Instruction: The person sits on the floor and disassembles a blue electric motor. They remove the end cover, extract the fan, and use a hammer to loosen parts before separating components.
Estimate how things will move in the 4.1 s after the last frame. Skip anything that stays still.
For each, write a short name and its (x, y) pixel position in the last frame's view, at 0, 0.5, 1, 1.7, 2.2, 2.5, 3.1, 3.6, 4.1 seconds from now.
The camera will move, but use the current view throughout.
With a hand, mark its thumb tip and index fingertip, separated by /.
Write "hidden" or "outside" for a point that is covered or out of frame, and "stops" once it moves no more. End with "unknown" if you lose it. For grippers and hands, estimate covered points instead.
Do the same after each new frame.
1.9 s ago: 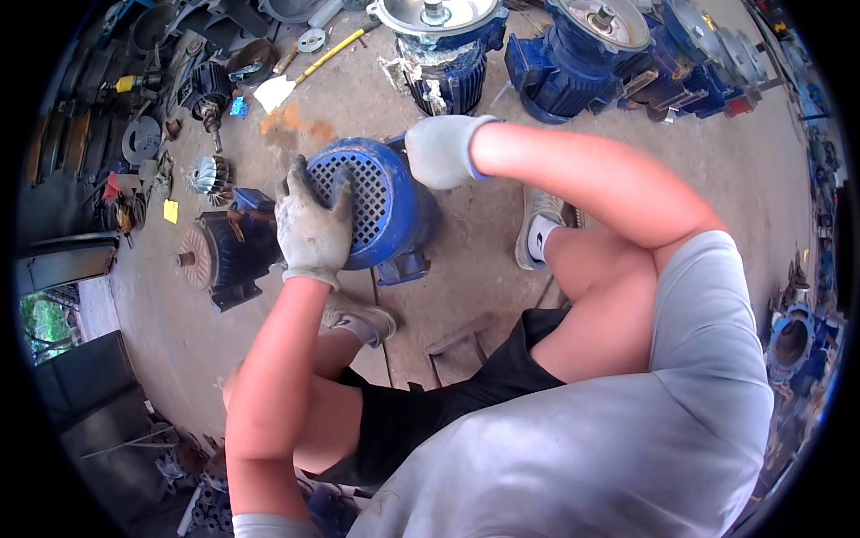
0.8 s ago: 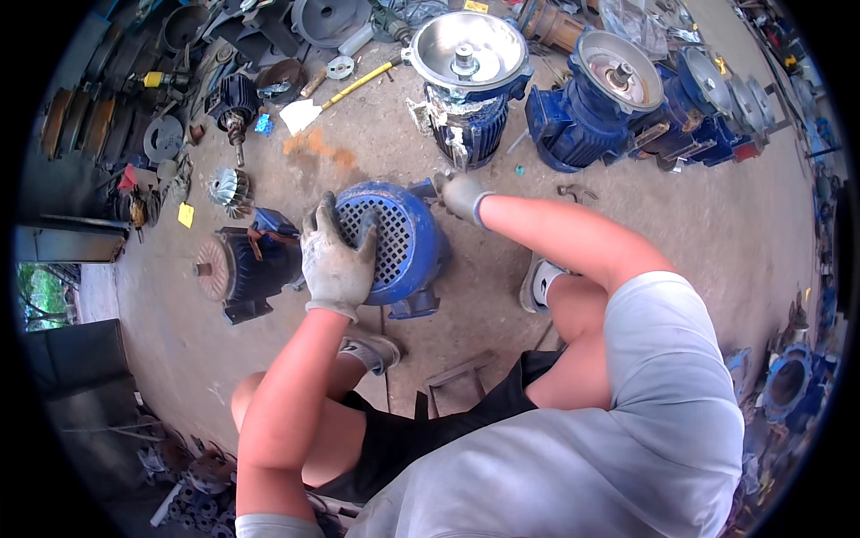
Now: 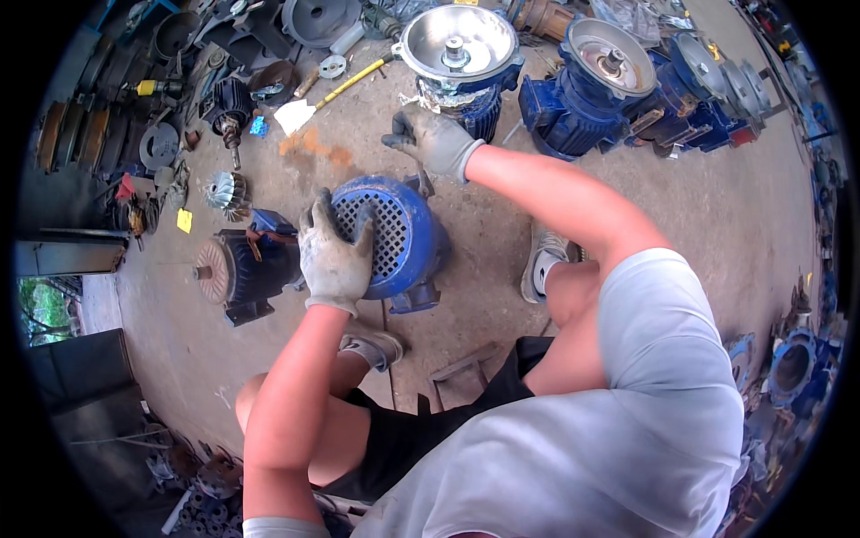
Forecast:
small metal wrench: (421, 171) (425, 177) hidden hidden (434, 195) (429, 190) (431, 193) (439, 203) (449, 216)
right hand: (389, 144)/(403, 130) (403, 144)/(415, 131) (386, 148)/(382, 126) (428, 162)/(428, 153) (463, 206)/(464, 204) (462, 202)/(469, 197) (451, 202)/(446, 198) (414, 133)/(409, 132) (467, 222)/(460, 228)

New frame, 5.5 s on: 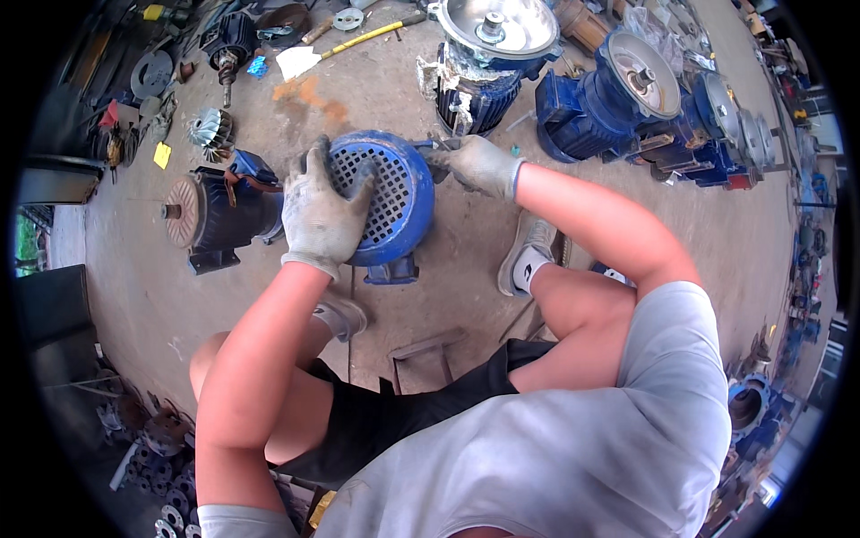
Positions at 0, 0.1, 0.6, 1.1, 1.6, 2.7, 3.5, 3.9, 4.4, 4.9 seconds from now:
small metal wrench: (438, 141) (441, 134) (457, 148) hidden hidden (445, 136) (439, 133) (444, 143) stops
left hand: (364, 174)/(320, 142) (367, 173)/(321, 140) (412, 255)/(419, 196) (425, 379)/(453, 326) (416, 318)/(420, 243) (363, 254)/(319, 168) stops
right hand: (425, 157)/(431, 166) (424, 156)/(431, 165) (443, 156)/(449, 166) (437, 158)/(430, 157) (438, 164)/(431, 160) (430, 157)/(422, 154) (432, 159)/(427, 159) (433, 158)/(435, 167) (426, 157)/(436, 167) (428, 164)/(423, 162)

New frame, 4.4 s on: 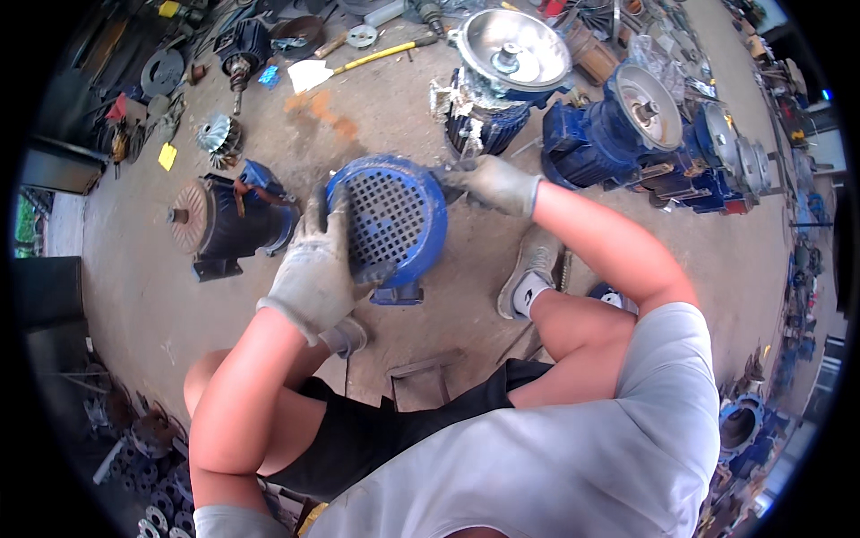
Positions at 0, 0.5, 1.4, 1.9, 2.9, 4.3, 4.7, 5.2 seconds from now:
small metal wrench: (453, 167) (453, 167) (449, 168) (451, 166) (477, 153) hidden (416, 289) (414, 282)
left hand: (377, 275)/(336, 188) (373, 271)/(334, 187) (339, 224)/(331, 220) (343, 217)/(340, 218) (335, 246)/(332, 208) (303, 272)/(315, 245) (413, 305)/(410, 282) (420, 288)/(419, 271)
right hand: (439, 180)/(447, 190) (440, 188)/(434, 185) (436, 189)/(440, 190) (436, 184)/(435, 189) (462, 187)/(461, 185) (444, 369)/(423, 353) (417, 303)/(422, 299) (431, 279)/(441, 268)

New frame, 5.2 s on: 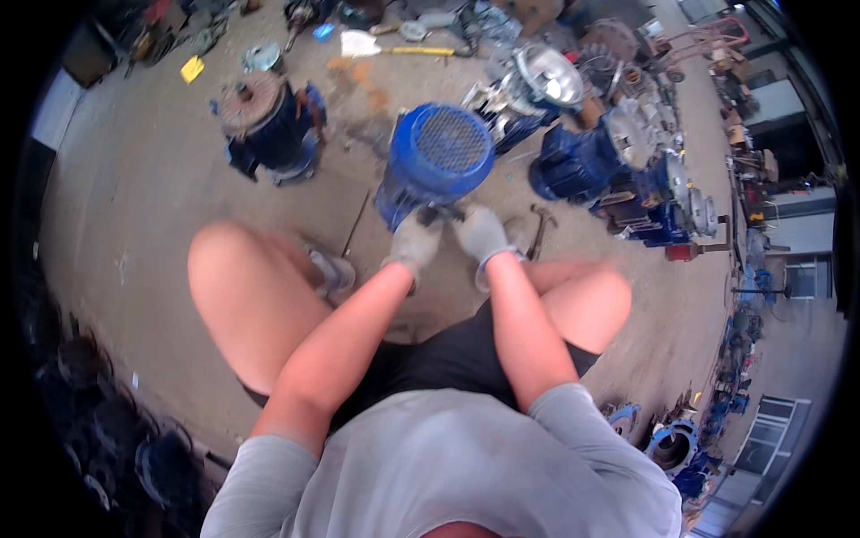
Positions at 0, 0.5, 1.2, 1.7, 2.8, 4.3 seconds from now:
small metal wrench: (433, 219) (429, 216) (443, 208) (452, 209) (453, 205) (407, 214)
left hand: (439, 223)/(437, 212) (427, 225)/(428, 216) (433, 221)/(436, 218) (442, 224)/(444, 212) (440, 238)/(435, 205) (360, 235)/(355, 231)
right hand: (447, 220)/(453, 216) (429, 223)/(427, 217) (451, 215)/(456, 205) (452, 214)/(460, 209) (464, 203)/(460, 207) (381, 234)/(381, 229)

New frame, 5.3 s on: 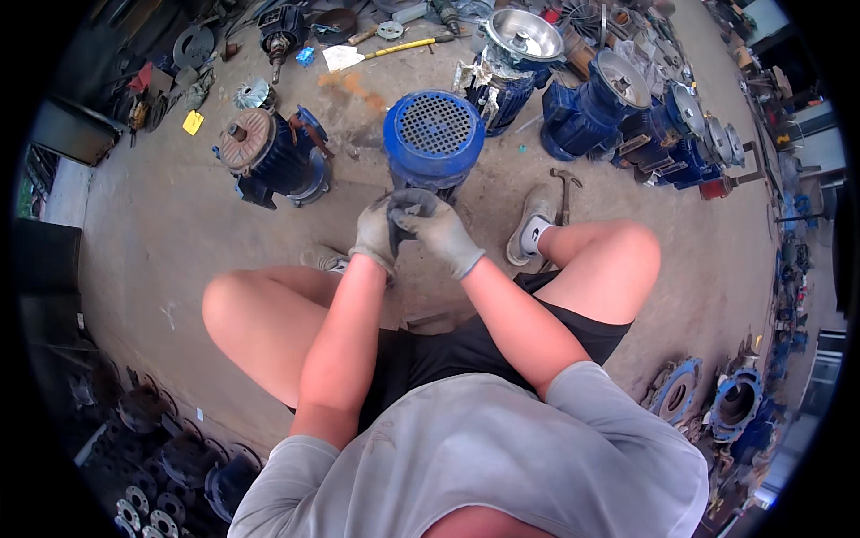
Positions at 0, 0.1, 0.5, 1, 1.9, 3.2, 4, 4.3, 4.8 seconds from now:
small metal wrench: (410, 210) (399, 221) (438, 217) (483, 212) (478, 231) (471, 226) (464, 226) stops
left hand: (399, 197)/(410, 192) (382, 199)/(388, 194) (423, 207)/(409, 189) (435, 195)/(423, 189) (431, 188)/(422, 186) stops
right hand: (398, 219)/(396, 199) (392, 231)/(384, 204) (438, 233)/(425, 218) (478, 233)/(478, 199) (474, 246)/(472, 219) (468, 243)/(465, 223) (463, 242)/(459, 222) stops

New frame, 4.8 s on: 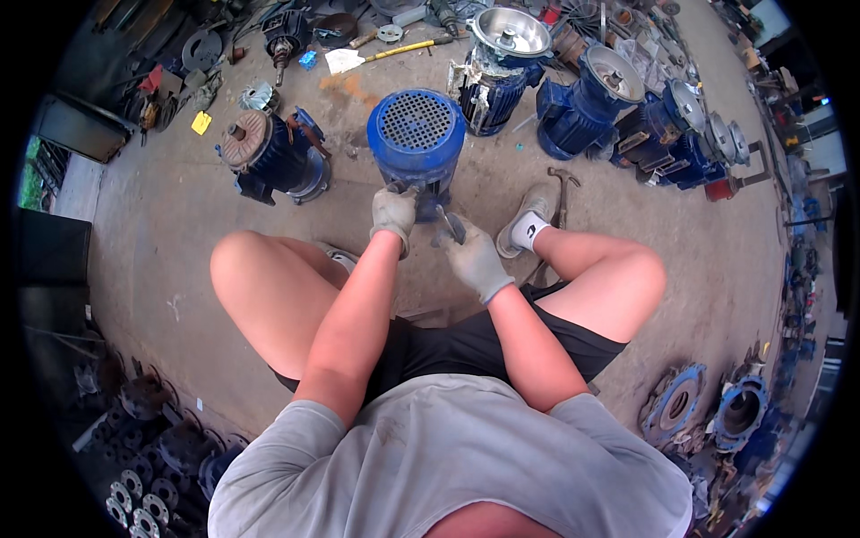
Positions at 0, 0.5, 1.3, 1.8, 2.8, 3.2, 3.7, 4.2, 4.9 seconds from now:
small metal wrench: (446, 222) (445, 222) (448, 216) (445, 216) (451, 219) (451, 221) (451, 224) (456, 151) (373, 113)
left hand: (416, 182)/(418, 184) (416, 185)/(416, 185) (417, 186)/(417, 184) (411, 184)/(414, 185) (423, 182)/(437, 184) (425, 187)/(439, 187) (409, 184)/(420, 184) (341, 153)/(353, 148) (381, 126)/(392, 122)
right hand: (444, 236)/(443, 217) (444, 237)/(442, 219) (447, 231)/(446, 215) (446, 232)/(444, 218) (450, 235)/(449, 219) (449, 234)/(452, 218) (448, 236)/(450, 218) (468, 173)/(455, 146) (384, 99)/(390, 104)

